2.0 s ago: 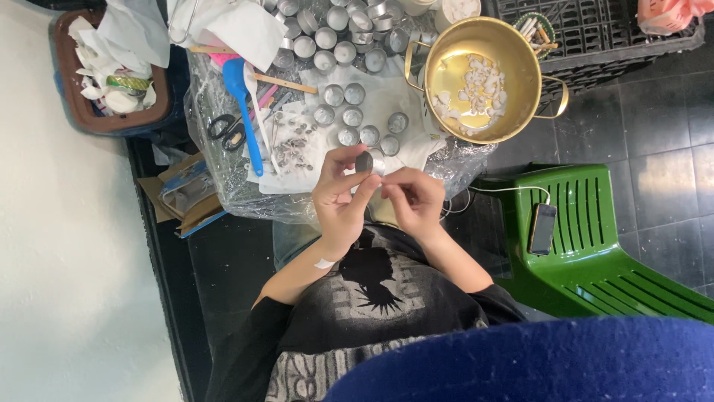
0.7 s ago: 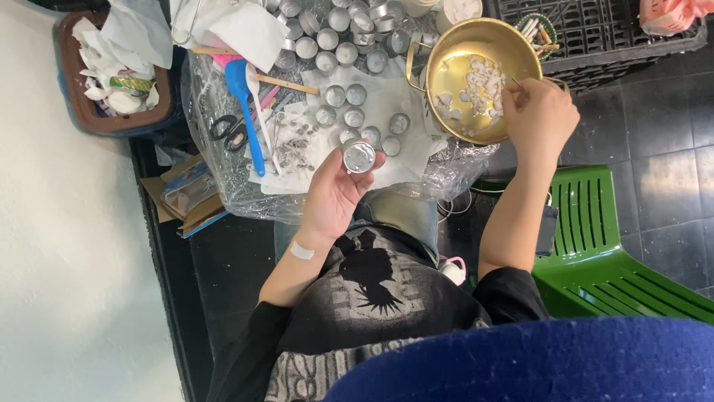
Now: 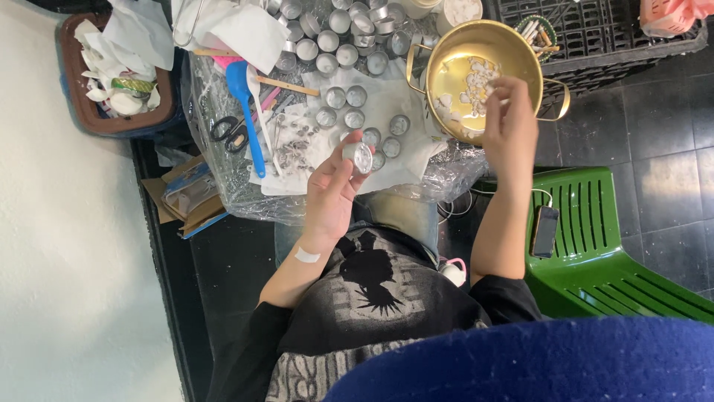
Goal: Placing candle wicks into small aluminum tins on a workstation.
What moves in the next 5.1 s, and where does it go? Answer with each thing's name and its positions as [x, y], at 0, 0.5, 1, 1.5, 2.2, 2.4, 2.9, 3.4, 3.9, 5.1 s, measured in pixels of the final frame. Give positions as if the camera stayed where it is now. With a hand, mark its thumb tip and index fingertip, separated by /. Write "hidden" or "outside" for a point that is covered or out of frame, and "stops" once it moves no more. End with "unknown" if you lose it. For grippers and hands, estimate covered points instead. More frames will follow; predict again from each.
small aluminum tin: [358, 157] [369, 167] [369, 171] [365, 174] [371, 173] [374, 174] [371, 175] [371, 175] [372, 176] [371, 189]
left hand: [346, 161]/[358, 156] [360, 173]/[367, 173] [361, 177]/[368, 175] [352, 175]/[365, 170] [358, 180]/[371, 171] [361, 181]/[372, 172] [362, 180]/[369, 174] [364, 182]/[370, 176] [365, 184]/[370, 180] [364, 185]/[368, 193]
right hand: [492, 95]/[493, 86] [390, 166]/[390, 160] [389, 168]/[386, 162] [516, 92]/[519, 91] [427, 142]/[430, 140] [392, 171]/[393, 164] [382, 177]/[381, 172] [382, 178]/[383, 172] [383, 180]/[386, 173] [382, 188]/[383, 185]

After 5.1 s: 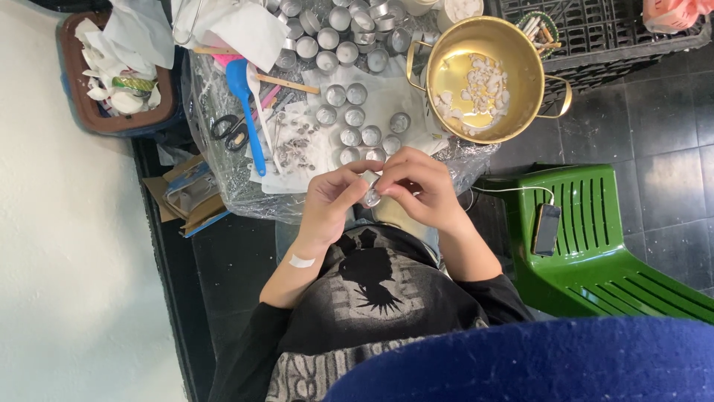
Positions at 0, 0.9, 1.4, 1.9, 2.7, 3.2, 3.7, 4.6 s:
small aluminum tin: [370, 190] [382, 110] stops
small aluminum tin: [392, 144] [392, 144] [394, 148] [385, 157] [369, 186] stops
left hand: [364, 185]/[368, 192] [384, 124]/[380, 111] [401, 165]/[387, 132] [390, 170]/[356, 135] [365, 201]/[366, 161] [354, 202]/[365, 164] [348, 196]/[374, 159] [362, 196]/[354, 156]
right hand: [382, 187]/[383, 184] [498, 91]/[495, 88] [491, 96]/[481, 82] [408, 161]/[404, 137] [403, 180]/[391, 165] [395, 187]/[394, 177] [402, 186]/[402, 179] [391, 191]/[390, 186]

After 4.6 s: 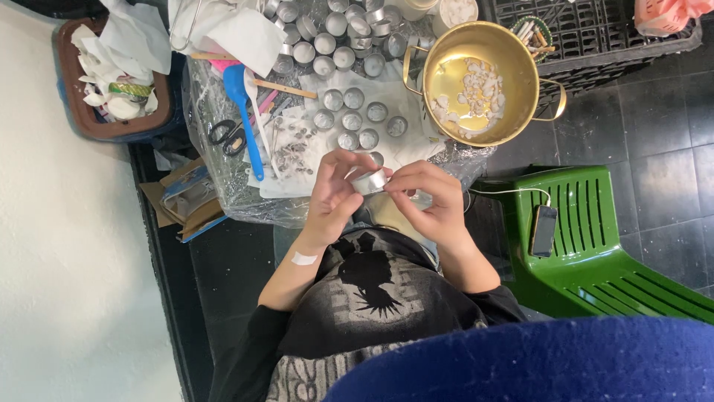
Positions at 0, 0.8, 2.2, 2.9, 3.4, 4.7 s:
left hand: [362, 195]/[355, 156] [360, 192]/[359, 187] [381, 192]/[374, 188] [385, 197]/[380, 188] [384, 196]/[379, 190] [386, 198]/[383, 183]

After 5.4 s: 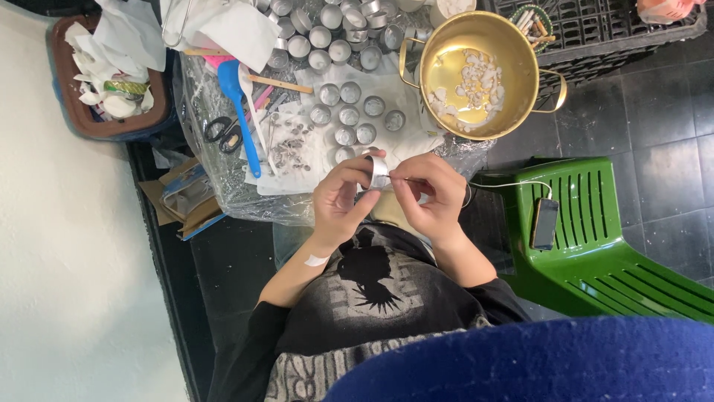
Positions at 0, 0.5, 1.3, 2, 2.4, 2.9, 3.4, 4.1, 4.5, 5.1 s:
small aluminum tin: [375, 172] [368, 166] [421, 149] [404, 138] stops
small aluminum tin: [366, 133] [366, 133] [366, 133] [370, 133] [362, 128] [365, 159] [380, 164] [390, 160] [384, 159] [378, 157]
left hand: [377, 195]/[372, 186] [376, 189]/[370, 179] [419, 169]/[422, 161] [372, 144]/[367, 141] [354, 135]/[352, 130] [343, 162]/[353, 161] [366, 163]/[368, 177] [370, 160]/[378, 167] [366, 160]/[378, 158] [372, 174]/[370, 163]
right hand: [395, 175]/[397, 173] [390, 178]/[391, 176] [490, 99]/[496, 95] [494, 101]/[488, 80] [466, 113]/[461, 89] [386, 161]/[388, 154] [381, 160]/[388, 143] [480, 95]/[478, 86] [500, 96]/[504, 85] [399, 168]/[402, 163]

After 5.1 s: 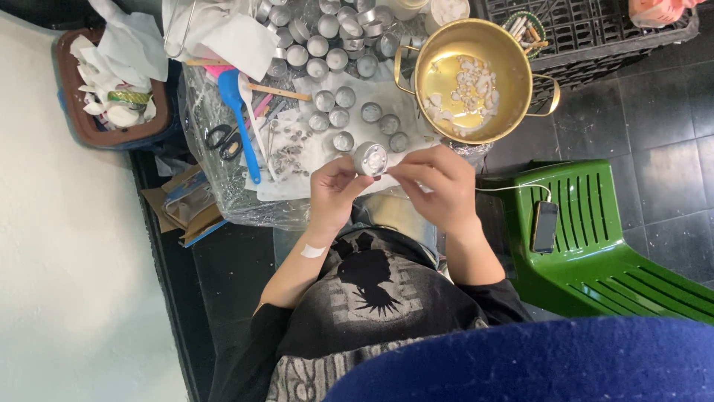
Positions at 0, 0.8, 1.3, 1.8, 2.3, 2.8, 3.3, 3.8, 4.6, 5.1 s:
small aluminum tin: [370, 160] [376, 166] [372, 171] [373, 173] [372, 174] [372, 176] [372, 177] [374, 179] [375, 178] [381, 170]
left hand: [369, 177]/[367, 167] [373, 186]/[373, 175] [373, 191]/[371, 178] [375, 195]/[371, 181] [377, 195]/[373, 183] [377, 196]/[373, 185] [379, 195]/[375, 188] [380, 198]/[377, 190] [382, 195]/[377, 187] [385, 187]/[377, 180]
right hand: [394, 171]/[397, 166] [406, 185]/[396, 179] [399, 187]/[390, 183] [399, 187]/[389, 185] [398, 188]/[388, 188] [395, 189]/[388, 189] [397, 189]/[388, 189] [394, 191]/[387, 191] [388, 190]/[389, 191] [389, 185]/[398, 179]

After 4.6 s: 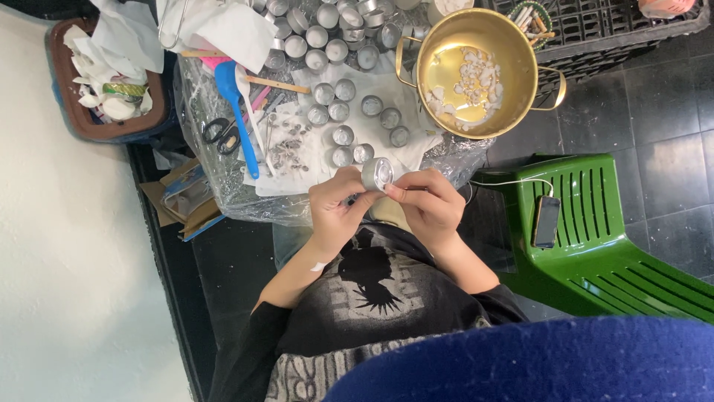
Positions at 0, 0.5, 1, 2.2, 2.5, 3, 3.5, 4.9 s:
small aluminum tin: [377, 174] [383, 166] [389, 165] [380, 170] [372, 170] [380, 172] [364, 157] [374, 133]
left hand: [383, 191]/[378, 184] [387, 184]/[379, 177] [392, 184]/[387, 177] [373, 187]/[374, 171] [383, 186]/[372, 176] [380, 194]/[373, 185] [348, 168]/[360, 159] [379, 166]/[364, 145]
right hand: [390, 186]/[391, 188] [391, 181]/[400, 176] [423, 160]/[429, 161] [474, 97]/[467, 94] [464, 100]/[468, 97] [476, 92]/[475, 95] [496, 92]/[505, 58] [476, 114]/[475, 102]

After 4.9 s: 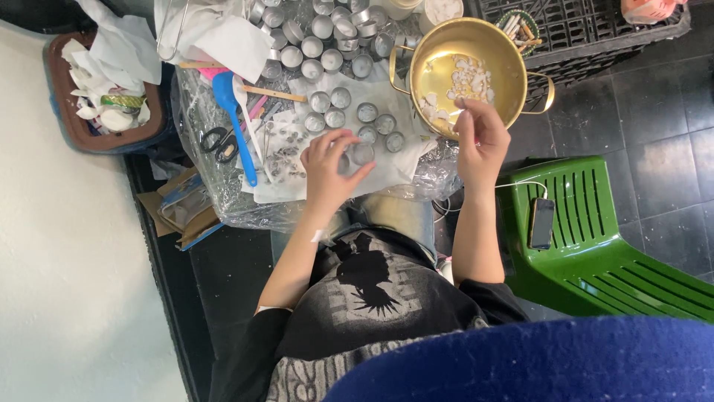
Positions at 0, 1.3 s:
small aluminum tin: [360, 154] [355, 171]
left hand: [372, 167]/[357, 146] [346, 185]/[357, 147]
right hand: [465, 114]/[465, 102] [389, 173]/[387, 169]

